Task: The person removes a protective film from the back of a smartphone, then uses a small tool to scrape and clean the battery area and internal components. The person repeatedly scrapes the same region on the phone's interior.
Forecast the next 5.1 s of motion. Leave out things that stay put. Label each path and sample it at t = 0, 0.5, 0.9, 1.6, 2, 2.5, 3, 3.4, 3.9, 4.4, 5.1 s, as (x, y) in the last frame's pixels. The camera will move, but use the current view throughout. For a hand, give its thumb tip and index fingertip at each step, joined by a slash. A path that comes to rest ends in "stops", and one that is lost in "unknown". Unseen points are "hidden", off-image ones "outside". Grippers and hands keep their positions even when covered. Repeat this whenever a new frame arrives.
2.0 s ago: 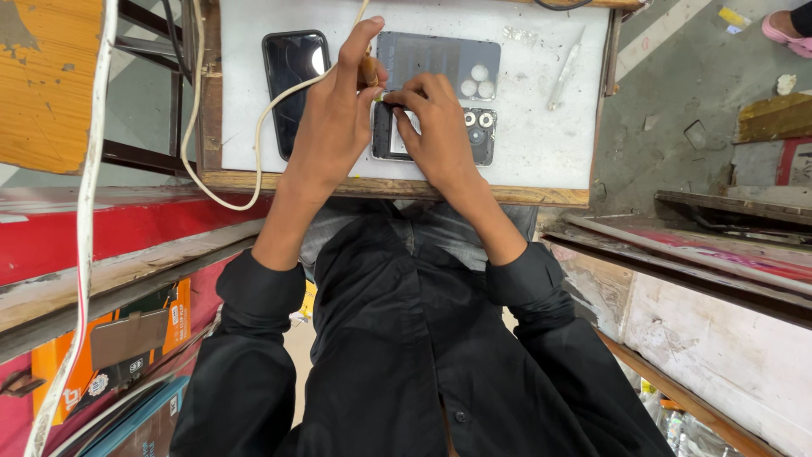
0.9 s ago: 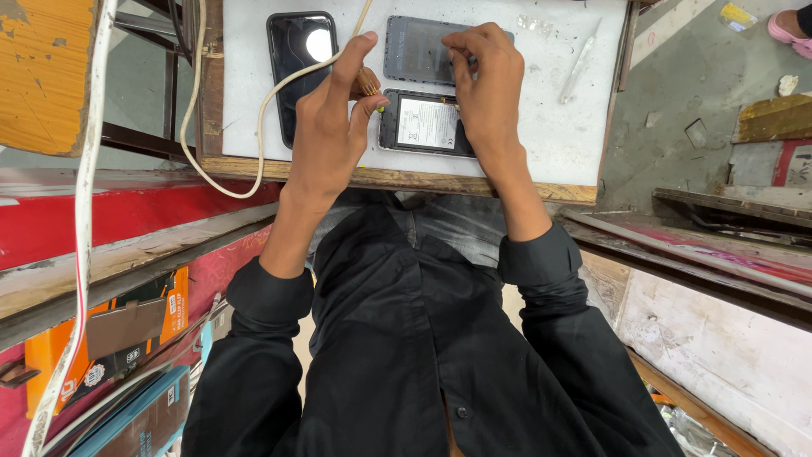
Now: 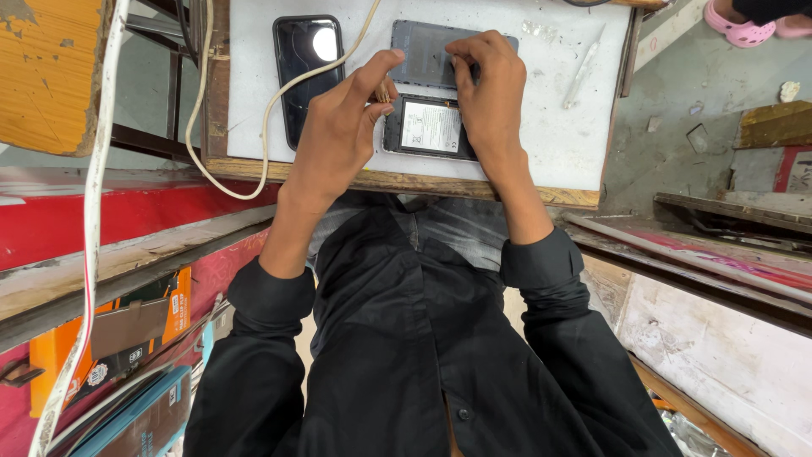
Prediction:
small orange-handled screwdriver: (384, 90) (380, 91) (377, 91) (373, 86) (377, 84) (381, 82) (385, 80) (382, 75) (372, 75) (389, 75) (381, 90)
left hand: (390, 100)/(394, 54) (400, 96)/(418, 48) (398, 97)/(386, 43) (398, 94)/(380, 38) (386, 100)/(390, 49) (394, 113)/(402, 62) (407, 97)/(390, 29) (390, 88)/(380, 32) (393, 90)/(371, 27) (394, 90)/(392, 27) (396, 103)/(382, 43)
right hand: (459, 57)/(451, 48) (465, 64)/(456, 39) (445, 104)/(435, 91) (443, 108)/(433, 96) (445, 108)/(434, 95) (444, 111)/(434, 101) (430, 115)/(419, 98) (408, 119)/(402, 101) (408, 117)/(401, 101) (408, 119)/(403, 104) (451, 72)/(444, 59)

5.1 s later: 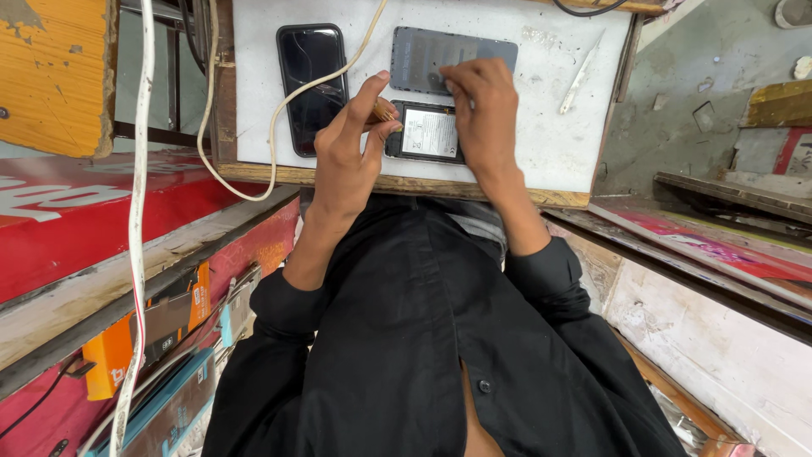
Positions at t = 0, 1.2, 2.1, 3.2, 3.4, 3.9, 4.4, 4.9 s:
small orange-handled screwdriver: (382, 112) hidden hidden hidden hidden hidden (398, 122) (402, 118)
left hand: (396, 120)/(383, 72) (398, 145)/(420, 114) (417, 137)/(415, 107) (406, 135)/(418, 100) (415, 126)/(410, 92) (408, 130)/(406, 99) (412, 129)/(399, 94) (399, 129)/(406, 84)
right hand: (450, 84)/(444, 72) (445, 115)/(438, 99) (434, 139)/(424, 125) outside outside (445, 128)/(433, 112) (428, 140)/(414, 119) (416, 141)/(408, 117)

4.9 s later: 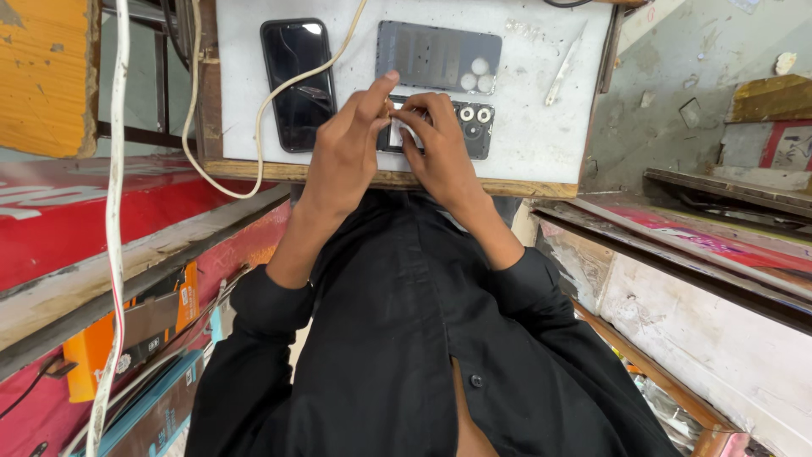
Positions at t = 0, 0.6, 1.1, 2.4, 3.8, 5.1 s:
small orange-handled screwdriver: (386, 108) (352, 108) hidden hidden (367, 115) (378, 128)
left hand: (384, 120)/(388, 72) (368, 114)/(345, 72) (368, 135)/(387, 100) (375, 128)/(381, 93) (382, 124)/(366, 78) (378, 136)/(379, 106)
right hand: (402, 134)/(394, 109) (414, 103)/(415, 93) (436, 79)/(436, 70) (408, 132)/(394, 116) (402, 131)/(390, 116) (440, 85)/(431, 69)

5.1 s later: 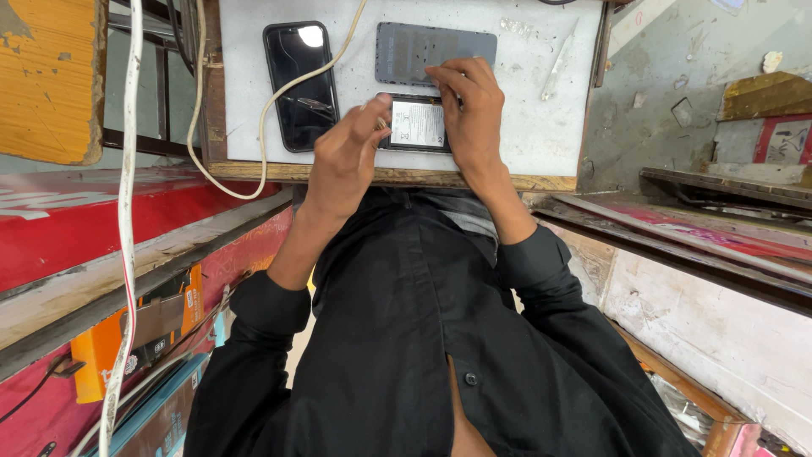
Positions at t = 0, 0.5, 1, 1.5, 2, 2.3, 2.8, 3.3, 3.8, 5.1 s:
left hand: (381, 131)/(382, 99) (378, 139)/(399, 110) (408, 114)/(386, 78) (388, 127)/(390, 97) (391, 123)/(380, 74) (391, 121)/(381, 79) (388, 120)/(389, 74) (389, 121)/(379, 80) (380, 134)/(369, 93) (389, 143)/(382, 111)
right hand: (439, 81)/(430, 66) (451, 58)/(441, 32) (431, 126)/(415, 107) (419, 132)/(405, 114) (410, 133)/(399, 117) (411, 133)/(399, 119) (410, 135)/(397, 118) (395, 140)/(397, 118) (418, 104)/(413, 92) (464, 68)/(449, 40)

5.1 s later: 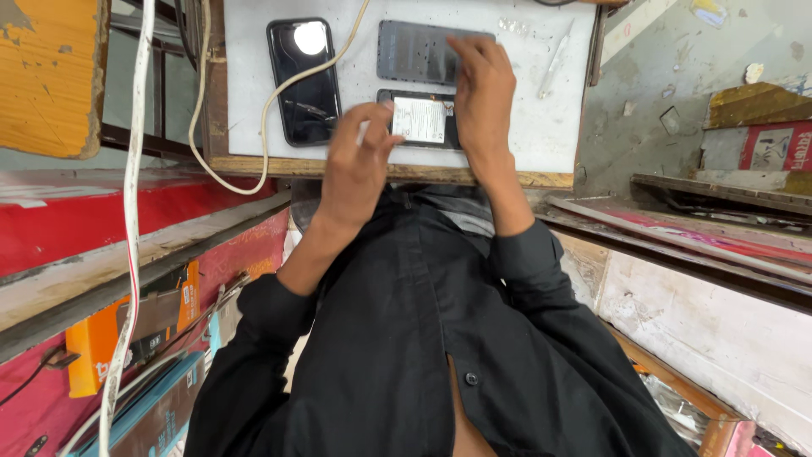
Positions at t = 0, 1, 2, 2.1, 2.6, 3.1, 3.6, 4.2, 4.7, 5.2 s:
small orange-handled screwdriver: hidden hidden (387, 122) (385, 121) (354, 121) (364, 125) (371, 139) hidden hidden hidden
left hand: (391, 136)/(386, 102) (394, 141)/(391, 106) (384, 140)/(396, 91) (386, 136)/(388, 87) (375, 129)/(344, 88) (373, 135)/(364, 97) (387, 146)/(400, 119) (389, 142)/(386, 113) (383, 144)/(389, 112) (381, 139)/(388, 105)
right hand: (465, 65)/(450, 37) (413, 138)/(400, 125) (410, 141)/(398, 126) (409, 140)/(397, 124) (401, 135)/(400, 124) (410, 118)/(406, 109) (413, 117)/(407, 108) (455, 62)/(449, 32) (432, 85)/(433, 71) (453, 60)/(445, 49)

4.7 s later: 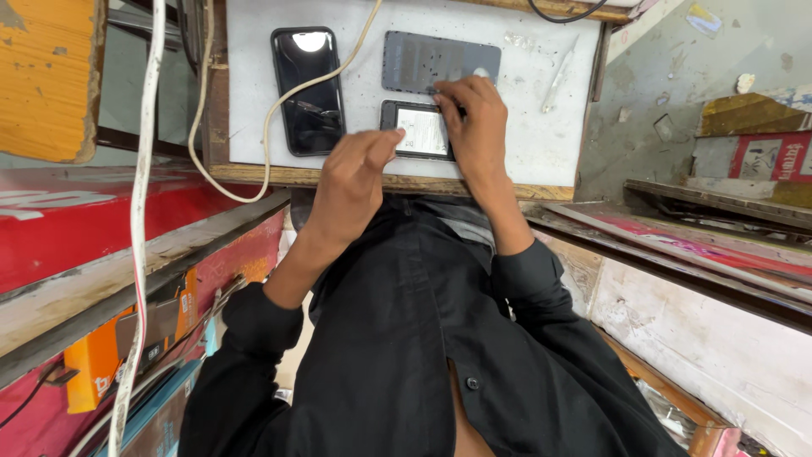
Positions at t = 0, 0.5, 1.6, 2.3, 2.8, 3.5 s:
small orange-handled screwdriver: hidden hidden (377, 142) (374, 137) (339, 132) (360, 106)
left hand: (389, 159)/(397, 131) (387, 154)/(396, 124) (395, 150)/(384, 108) (389, 146)/(374, 106) (363, 136)/(323, 101) (384, 114)/(344, 67)
right hand: (437, 98)/(438, 84) (459, 74)/(451, 63) (415, 147)/(407, 134) (401, 153)/(399, 127) (382, 157)/(383, 148) (464, 53)/(460, 45)

